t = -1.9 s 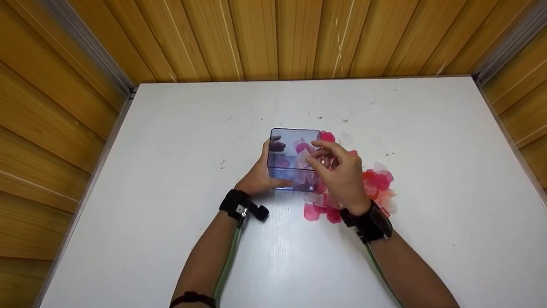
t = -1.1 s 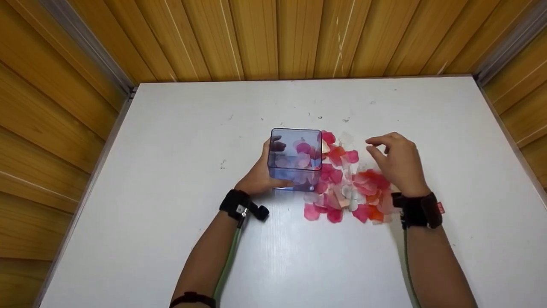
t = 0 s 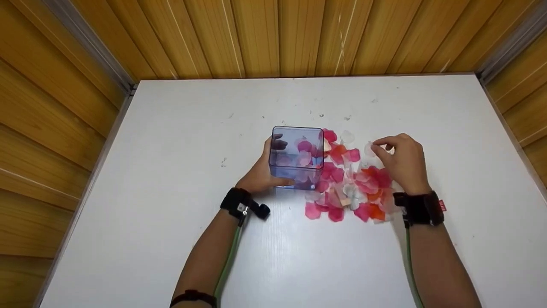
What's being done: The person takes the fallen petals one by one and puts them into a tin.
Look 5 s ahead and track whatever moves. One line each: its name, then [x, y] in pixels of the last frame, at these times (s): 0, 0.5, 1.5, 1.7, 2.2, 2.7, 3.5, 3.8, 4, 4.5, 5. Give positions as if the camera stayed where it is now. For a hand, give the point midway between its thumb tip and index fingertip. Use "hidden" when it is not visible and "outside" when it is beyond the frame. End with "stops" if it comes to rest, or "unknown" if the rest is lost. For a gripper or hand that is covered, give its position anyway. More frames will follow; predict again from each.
white petal: [370, 149] [305, 155] hidden hidden hidden hidden hidden hidden hidden hidden hidden
orange petal: hidden hidden [370, 172] [368, 170] [357, 149] [344, 151] [296, 165] hidden hidden hidden hidden
pale pink petal: hidden hidden hidden hidden hidden hidden hidden hidden hidden [347, 157] [332, 143]
right hand: [376, 148] [318, 153] [378, 172] [376, 176] [366, 156] [353, 158] [308, 154] [338, 142] [354, 146] [349, 168] [338, 147]

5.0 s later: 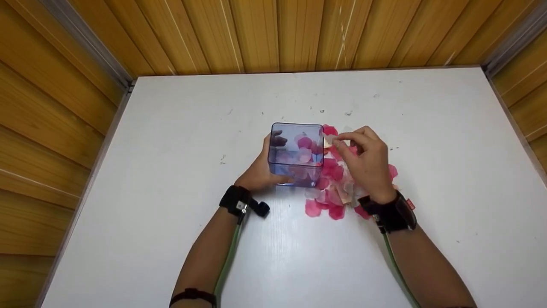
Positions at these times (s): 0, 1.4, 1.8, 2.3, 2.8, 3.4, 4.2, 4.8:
pale pink petal: hidden [347, 159] [345, 159] [341, 140] [299, 155] hidden hidden hidden
bright pink petal: [355, 152] [355, 152] [355, 152] [355, 152] [355, 152] [355, 152] [357, 150] [310, 151]
right hand: [338, 144] [354, 152] [356, 157] [345, 140] [312, 149] [350, 139] [365, 154] [319, 154]

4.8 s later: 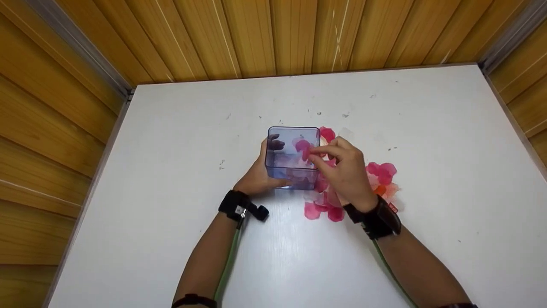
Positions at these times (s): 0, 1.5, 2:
pink petal: [373, 169] [368, 171] [354, 143]
right hand: [316, 156] [374, 168] [363, 143]

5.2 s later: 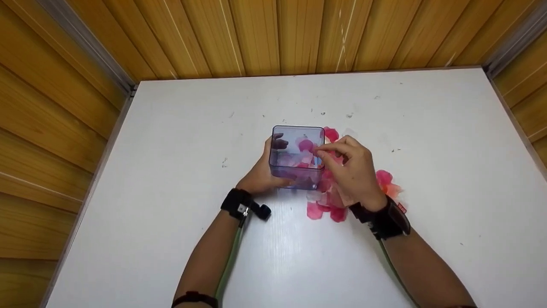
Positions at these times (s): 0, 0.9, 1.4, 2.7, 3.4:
bright pink petal: [384, 177] [384, 181] [383, 180] [302, 164] hidden
right hand: [324, 154] [392, 182] [388, 180] [316, 150] [360, 133]

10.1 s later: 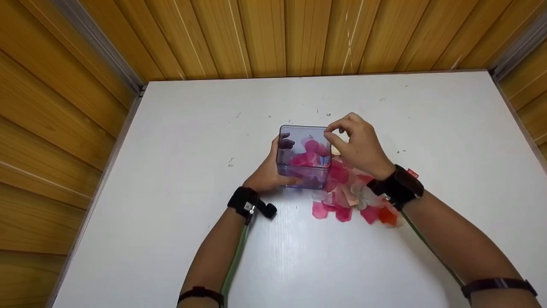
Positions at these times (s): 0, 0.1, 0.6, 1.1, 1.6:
white petal: hidden hidden [349, 144] [352, 144] [354, 129]

